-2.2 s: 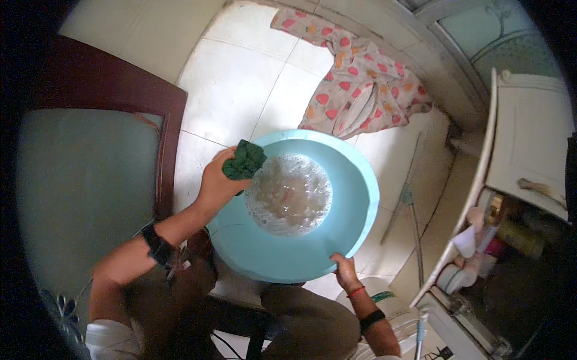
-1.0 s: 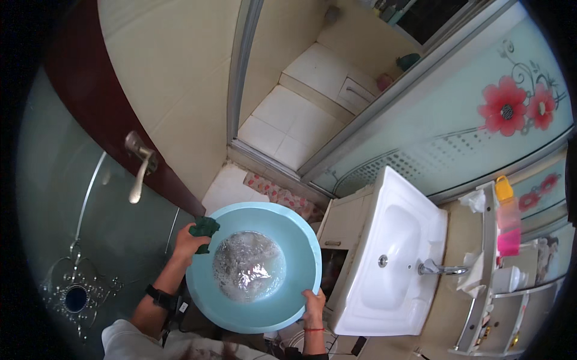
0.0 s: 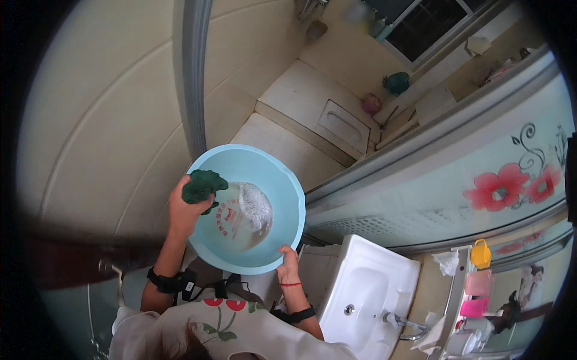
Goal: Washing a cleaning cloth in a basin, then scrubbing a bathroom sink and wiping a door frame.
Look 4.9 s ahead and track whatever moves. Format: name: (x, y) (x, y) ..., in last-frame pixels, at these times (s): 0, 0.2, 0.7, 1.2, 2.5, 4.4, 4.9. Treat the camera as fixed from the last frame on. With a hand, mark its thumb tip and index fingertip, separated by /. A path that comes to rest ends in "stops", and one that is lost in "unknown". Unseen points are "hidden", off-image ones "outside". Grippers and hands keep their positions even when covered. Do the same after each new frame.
light blue plastic basin: (245, 209) (255, 184) (292, 133) (324, 122) (349, 135) (334, 136) (353, 180)
dark green cleaning cloth: (204, 187) (229, 155) (254, 106) (304, 81) (328, 76) (346, 67) (360, 100)
left hand: (208, 195)/(197, 173) (233, 162)/(220, 144) (260, 109)/(248, 99) (307, 85)/(303, 78) (331, 76)/(323, 74) (349, 66)/(347, 71) (363, 99)/(360, 103)
right hand: (278, 246)/(280, 238) (281, 226)/(283, 218) (307, 158)/(310, 158) (339, 126)/(340, 129) (367, 129)/(367, 133) (330, 136)/(328, 139) (338, 171)/(338, 173)

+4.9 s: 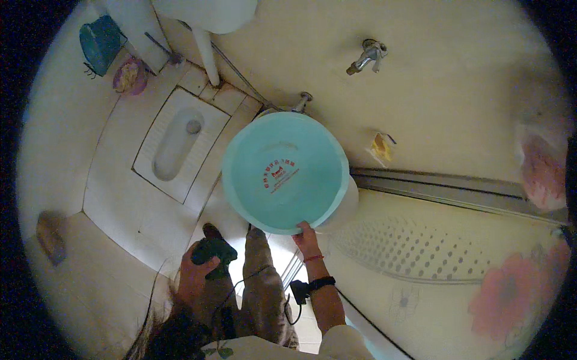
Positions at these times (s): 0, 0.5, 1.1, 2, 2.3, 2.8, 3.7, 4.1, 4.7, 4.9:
light blue plastic basin: (286, 173) (284, 169) (283, 161) (283, 161) (283, 161) (283, 161) (283, 161) (281, 167) (278, 168) (275, 159)
dark green cleaning cloth: (215, 256) (246, 209) (248, 169) (229, 133) (231, 127) (265, 130) (284, 158) (245, 164) (260, 153) (290, 162)
left hand: (214, 256)/(209, 241) (249, 206)/(238, 200) (251, 163)/(245, 161) (234, 130)/(227, 123) (236, 123)/(229, 116) (272, 122)/(266, 123) (256, 138)/(248, 127) (226, 160)/(219, 139) (224, 164)/(216, 146) (222, 159)/(213, 140)
right hand: (294, 224)/(295, 220) (301, 214)/(300, 212) (356, 63)/(374, 52) (381, 66)/(381, 53) (374, 90)/(369, 83) (317, 115)/(303, 111) (280, 159)/(291, 149) (259, 161)/(254, 153) (277, 158)/(270, 146) (293, 168)/(295, 155)

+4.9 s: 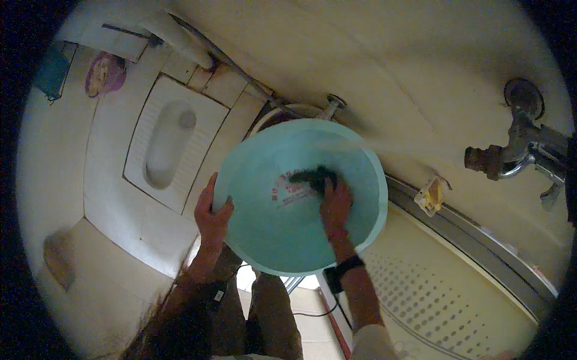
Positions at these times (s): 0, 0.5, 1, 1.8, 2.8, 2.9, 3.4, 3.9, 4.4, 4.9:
dark green cleaning cloth: (319, 180) (296, 166) (310, 205) (321, 216) (310, 168) (307, 166) (306, 198) (294, 209) (324, 232) (306, 250)
chrome tap lever handle: (552, 193) (552, 193) (552, 193) (552, 193) (552, 193) (552, 193) (552, 193) (552, 193) (552, 193) (547, 180)
left hand: (225, 198)/(211, 171) (236, 197)/(221, 171) (295, 200)/(298, 193) (328, 222)/(326, 202) (256, 199)/(260, 195) (265, 203)/(274, 201) (278, 172)/(298, 172) (303, 204)/(310, 201) (337, 229)/(335, 222) (314, 237)/(314, 236)
right hand: (322, 188)/(327, 172) (300, 171)/(308, 155) (325, 197)/(316, 192) (324, 209)/(304, 201) (321, 166)/(337, 154) (297, 174)/(312, 155) (310, 188)/(301, 181) (297, 221)/(298, 215) (359, 196)/(378, 177) (531, 186)/(561, 150)

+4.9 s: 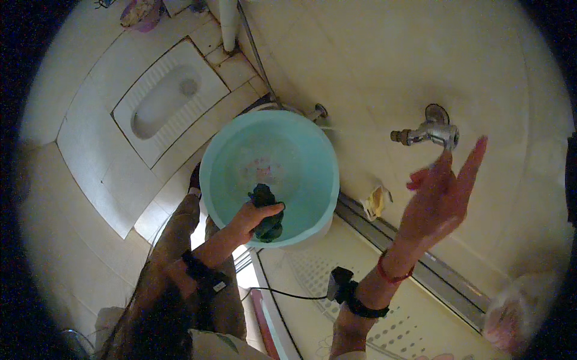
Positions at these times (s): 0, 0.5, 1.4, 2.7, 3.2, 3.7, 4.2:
light blue plastic basin: (270, 178) (270, 178) (270, 178) (270, 178) (250, 179) (189, 178) (171, 174)
dark green cleaning cloth: (266, 214) (287, 218) (284, 215) (315, 200) (325, 217) (268, 207) (246, 196)
chrome tap lever handle: (450, 147) (434, 136) stops
left hand: (277, 203)/(275, 205) (298, 202)/(282, 211) (273, 207)/(287, 195) (271, 206)/(255, 178) (195, 190)/(191, 187) (139, 194)/(142, 192) (132, 191)/(136, 187)
right hand: (439, 151)/(471, 144) (296, 201)/(283, 181) (267, 223)/(266, 211) (314, 195)/(316, 185) (328, 207)/(320, 201) (264, 197)/(264, 190) (241, 186)/(238, 179)

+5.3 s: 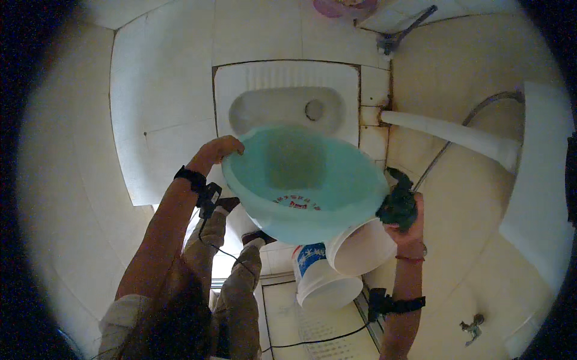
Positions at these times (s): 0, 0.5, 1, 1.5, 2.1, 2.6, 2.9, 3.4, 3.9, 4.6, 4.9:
light blue plastic basin: (304, 184) (320, 167) (285, 169) (271, 192) (228, 178) (232, 189) (243, 179) (306, 184) (277, 152) (306, 165) (274, 151)
dark green cleaning cloth: (398, 203) (422, 131) (411, 342) (423, 350) (454, 313) (446, 313) (445, 296) (405, 333) outside outside (439, 313)
chrome tap lever handle: (472, 337) (472, 337) (472, 337) (472, 337) (483, 321) (479, 307) (478, 299) (478, 309) stops
left hand: (237, 151)/(240, 147) (246, 155)/(253, 153) (200, 166)/(199, 152) (170, 160)/(172, 137) (137, 170)/(135, 151) (137, 189)/(136, 169) (147, 178)/(145, 157) (194, 162)/(199, 131) (184, 124)/(190, 102) (222, 133)/(226, 117) (177, 139)/(186, 118)
right hand: (412, 189)/(394, 185) (444, 117)/(416, 104) (437, 335)/(428, 318) (449, 349)/(448, 332) (478, 302)/(475, 297) (463, 300)/(461, 302) (461, 285)/(457, 287) (421, 326)/(430, 316) outside (403, 353)/(409, 343) (470, 294)/(472, 299)

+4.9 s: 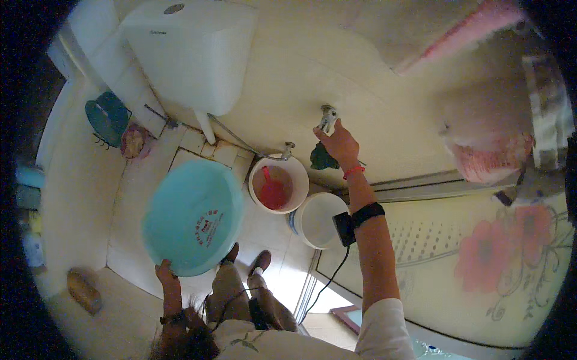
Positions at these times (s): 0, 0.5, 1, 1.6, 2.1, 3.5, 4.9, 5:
light blue plastic basin: (193, 218) (186, 226) (193, 221) (204, 221) (264, 274) (414, 333) (423, 271) (426, 269)
dark green cleaning cloth: (324, 157) (324, 155) (319, 256) (315, 359) outside outside (460, 267) (458, 259)
left hand: (165, 259)/(160, 251) (165, 268)/(159, 262) (161, 256)/(156, 253) (169, 251)/(166, 239) (224, 259)/(224, 251) (391, 313)/(394, 306) (408, 281)/(405, 271) (412, 278)/(409, 269)
right hand: (313, 128)/(340, 116) (321, 127)/(330, 117) (318, 233)/(312, 230) (332, 345)/(318, 339) outside outside (464, 259)/(462, 256) (463, 250)/(460, 246)

